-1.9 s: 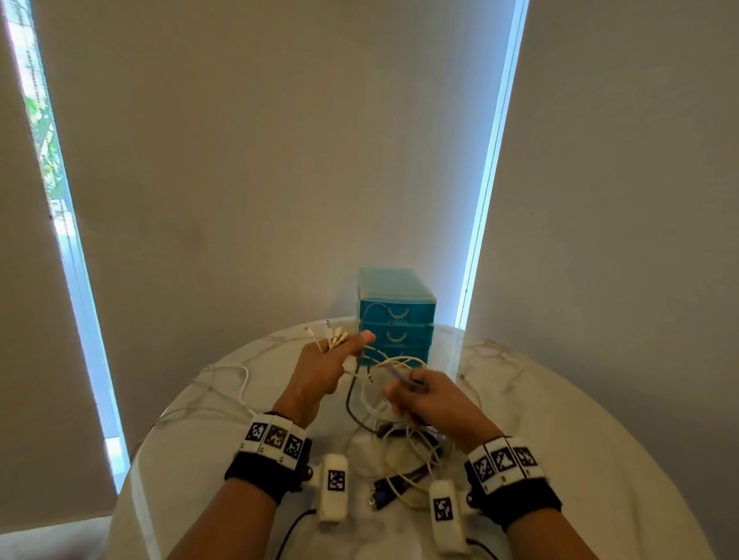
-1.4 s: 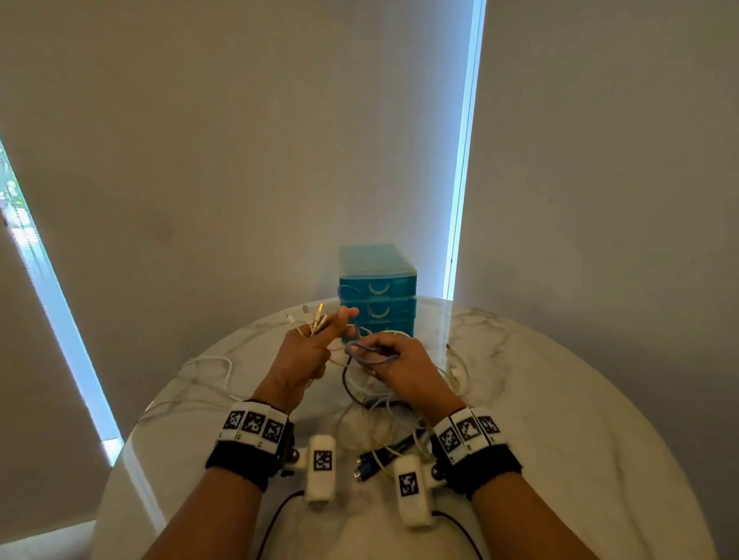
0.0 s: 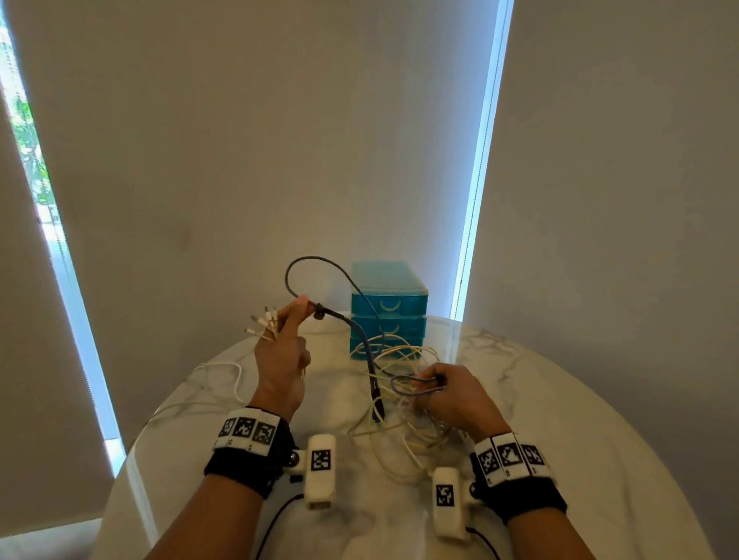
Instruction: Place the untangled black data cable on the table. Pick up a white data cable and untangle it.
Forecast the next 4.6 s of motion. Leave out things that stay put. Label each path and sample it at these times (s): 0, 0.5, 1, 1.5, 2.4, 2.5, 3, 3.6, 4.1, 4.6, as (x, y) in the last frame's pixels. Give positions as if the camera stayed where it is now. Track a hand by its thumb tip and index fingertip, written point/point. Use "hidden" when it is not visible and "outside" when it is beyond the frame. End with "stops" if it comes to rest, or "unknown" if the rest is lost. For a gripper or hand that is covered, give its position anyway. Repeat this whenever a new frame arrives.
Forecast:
black data cable: (364, 333) (381, 307) (444, 261) (428, 311) (401, 306) (402, 309) (477, 228) (471, 267) (432, 342) (433, 354)
bunch of white cables: (269, 324) (302, 321) (323, 350) (285, 320) (366, 251) (370, 250) (365, 327) (379, 344) (358, 298) (377, 337)
tangle of white cables: (406, 410) (419, 421) stops
left hand: (300, 303)/(305, 304) (340, 311)/(341, 303) (353, 344)/(351, 362) (304, 300)/(326, 304) (386, 247)/(405, 250) (391, 246)/(410, 249) (391, 352)/(381, 353) (407, 364)/(409, 372) (402, 309)/(398, 310) (406, 352)/(405, 358)
right hand: (409, 398)/(412, 382) (395, 319)/(403, 323) (437, 266)/(435, 273) (488, 196)/(474, 211) (389, 311)/(394, 311) (388, 303)/(391, 305) (542, 209)/(525, 205) (533, 254)/(531, 244) (407, 344)/(401, 345) (428, 349)/(425, 351)

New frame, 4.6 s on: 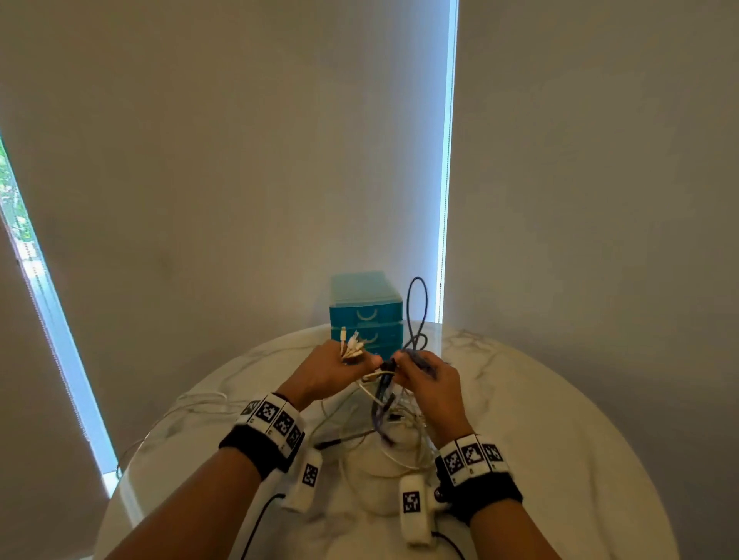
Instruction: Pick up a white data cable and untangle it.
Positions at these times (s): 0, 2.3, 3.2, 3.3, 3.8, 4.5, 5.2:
black data cable: (404, 358) (268, 297) (205, 424) (212, 422) (223, 421) (201, 421) (211, 435)
bunch of white cables: (351, 346) (194, 277) (326, 353) (331, 347) (346, 354) (333, 324) (321, 364)
tangle of white cables: (387, 433) (387, 433) (387, 433) (387, 433) (387, 433) (387, 433) (368, 393)
left hand: (379, 359)/(379, 364) (229, 252)/(232, 292) (318, 331)/(337, 355) (326, 333)/(343, 357) (344, 330)/(366, 356) (340, 305)/(348, 338) (339, 360)/(345, 377)
right hand: (399, 354)/(397, 356) (298, 291)/(288, 300) (369, 373)/(380, 339) (369, 369)/(384, 347) (353, 371)/(365, 372) (411, 353)/(412, 347) (388, 366)/(380, 370)

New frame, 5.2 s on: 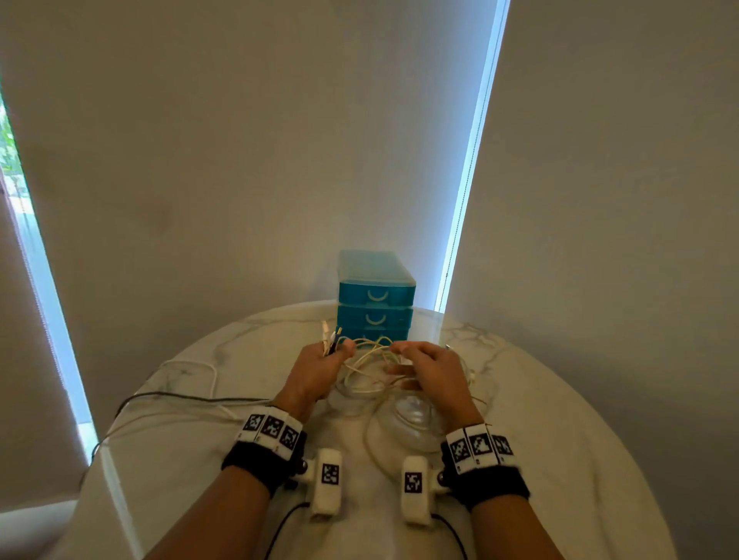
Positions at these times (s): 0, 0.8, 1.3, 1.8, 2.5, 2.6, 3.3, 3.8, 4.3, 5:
black data cable: (208, 400) (202, 401) (211, 399) (205, 400) (201, 397) (199, 398) (201, 389) (193, 393) (191, 399) (192, 402)
bunch of white cables: (329, 339) (325, 338) (338, 337) (329, 337) (311, 327) (314, 333) (296, 305) (292, 307) (320, 328) (317, 326)
white data cable: (387, 445) (387, 445) (395, 440) (401, 441) (380, 351) (381, 354) (333, 369) (370, 375) (345, 369) (383, 375)
tangle of white cables: (387, 375) (398, 390) (407, 398) (417, 384) stops
left hand: (348, 337)/(352, 355) (344, 339)/(348, 355) (365, 324)/(357, 359) (360, 334)/(357, 358) (297, 300)/(332, 327) (302, 302)/(335, 330) (301, 300)/(320, 310) (304, 288)/(312, 308) (349, 323)/(351, 339) (352, 329)/(351, 310)
right hand: (401, 349)/(391, 353) (430, 355)/(452, 350) (382, 321)/(375, 330) (464, 365)/(475, 366) (385, 347)/(377, 345) (385, 350)/(375, 347) (333, 388)/(333, 368) (410, 329)/(417, 323) (361, 358)/(345, 363) (434, 323)/(422, 315)

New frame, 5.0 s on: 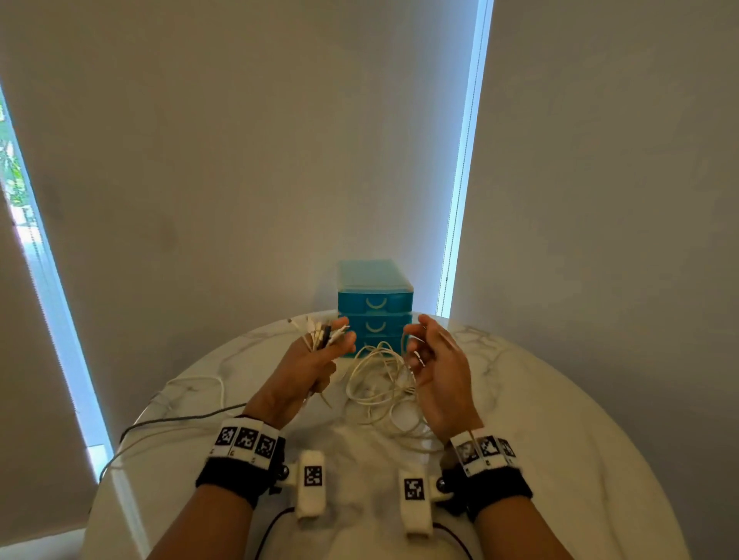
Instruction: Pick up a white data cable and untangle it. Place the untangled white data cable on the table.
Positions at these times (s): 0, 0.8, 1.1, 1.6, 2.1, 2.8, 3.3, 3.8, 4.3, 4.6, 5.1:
black data cable: (196, 417) (200, 413) (202, 409) (200, 408) (189, 420) (179, 426) (165, 426) (149, 417) (146, 408) (158, 405) (152, 407)
bunch of white cables: (315, 336) (302, 323) (315, 326) (302, 322) (320, 341) (304, 340) (242, 329) (215, 316) (215, 312) (213, 310) (205, 311)
white data cable: (381, 381) (363, 404) (366, 402) (367, 385) (418, 352) (418, 409) (408, 396) (369, 297) (314, 366) (322, 362) (329, 317)
tangle of white cables: (390, 387) (384, 381) (383, 382) (369, 385) (384, 390) (360, 378) stops
left hand: (349, 337)/(349, 318) (330, 316)/(340, 312) (344, 320)/(355, 315) (328, 315)/(339, 299) (350, 336)/(359, 339) (318, 326)/(339, 347) (268, 317)/(279, 333) (195, 305)/(238, 321) (177, 309)/(239, 310) (179, 300)/(235, 305) (167, 305)/(227, 306)
right hand: (430, 327)/(417, 321) (397, 373)/(395, 364) (397, 338)/(413, 332) (366, 364)/(372, 367) (394, 220)/(386, 225) (415, 290)/(390, 296) (421, 248)/(421, 230) (416, 236)/(427, 230) (341, 304)/(330, 304) (362, 400)/(360, 375) (396, 276)/(392, 282)

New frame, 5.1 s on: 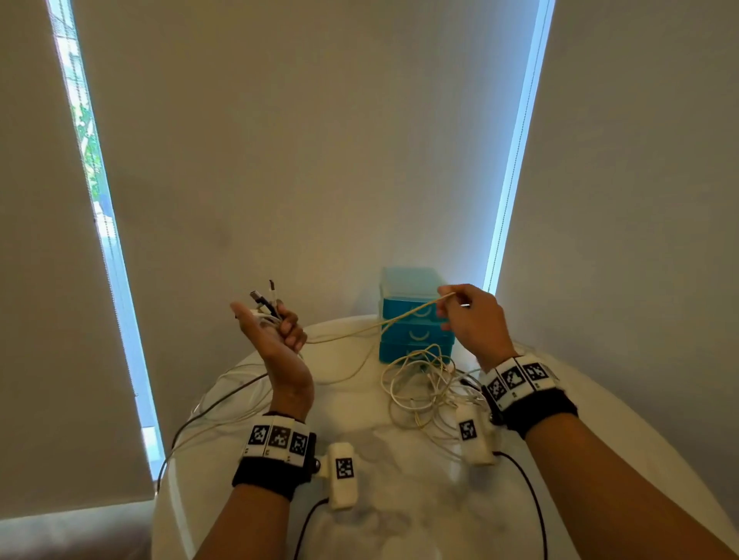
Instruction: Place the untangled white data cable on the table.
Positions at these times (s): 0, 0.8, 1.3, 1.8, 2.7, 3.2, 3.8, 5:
black data cable: (219, 402) (227, 400) (248, 407) (255, 406) (244, 409) (236, 412) (251, 409) (249, 413)
bunch of white cables: (268, 314) (341, 322) (385, 359) (395, 369) (370, 343) (352, 338) (372, 341) (359, 336)
white data cable: (381, 326) (353, 325) (306, 350) (306, 350) (288, 345) (271, 349) (294, 351) (287, 346)
white data cable: hidden hidden (479, 398) (479, 398) (421, 379) (424, 356) (427, 364) (434, 400)
tangle of white cables: (425, 390) (425, 390) (425, 390) (425, 390) (441, 404) (435, 394) (457, 414) (482, 426)
left hand: (236, 307)/(286, 310) (313, 303)/(354, 332) (384, 334)/(388, 381) (393, 340)/(395, 387) (356, 310)/(375, 361) (375, 323)/(368, 361) (400, 332)/(404, 350) (379, 320)/(392, 341)
right hand: (448, 287)/(443, 293) (402, 330)/(388, 323) (401, 351)/(396, 338) (412, 355)/(408, 355) (446, 363)/(444, 354) (461, 316)/(459, 316) (414, 395)/(407, 391) (427, 370)/(429, 357)

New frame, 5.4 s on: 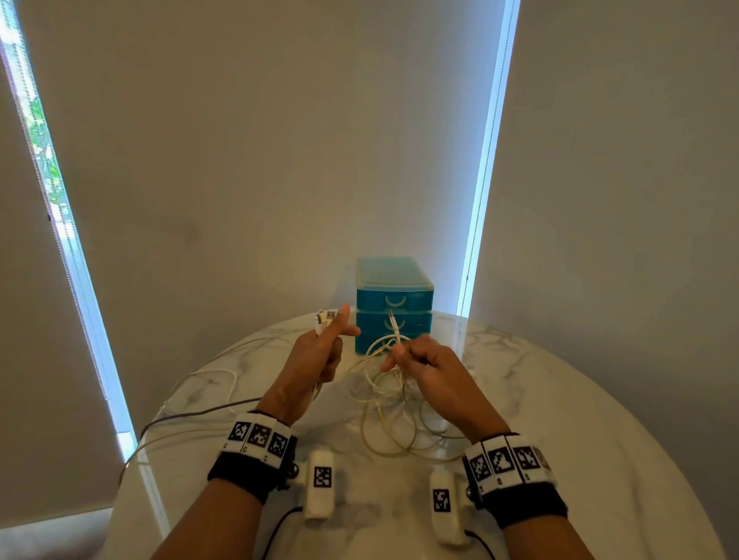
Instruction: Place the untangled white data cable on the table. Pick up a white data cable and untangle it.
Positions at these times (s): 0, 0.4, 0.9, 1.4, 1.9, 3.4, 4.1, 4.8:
black data cable: (208, 410) (203, 405) (199, 411) (195, 411) (205, 412) (211, 412) (204, 426) (202, 426)
bunch of white cables: (327, 322) (327, 320) (295, 311) (263, 315) (320, 315) (318, 316) (343, 332) (355, 345)
white data cable: (248, 342) (244, 346) (235, 348) hidden hidden hidden hidden hidden
white data cable: (390, 387) (384, 415) (351, 394) (398, 349) (389, 354) (375, 336) (435, 333) (418, 320)
left hand: (343, 307)/(356, 332) (295, 288)/(355, 324) (304, 294)/(327, 323) (257, 297)/(283, 318) (354, 312)/(358, 330) (347, 306)/(360, 311) (378, 334)/(376, 350) (388, 347)/(392, 333)
right hand: (398, 345)/(385, 366) (374, 345)/(356, 361) (340, 383)/(335, 388) (439, 323)/(415, 326) (388, 350)/(390, 349) (391, 376)/(387, 357) (463, 347)/(465, 336) (457, 311)/(435, 314)

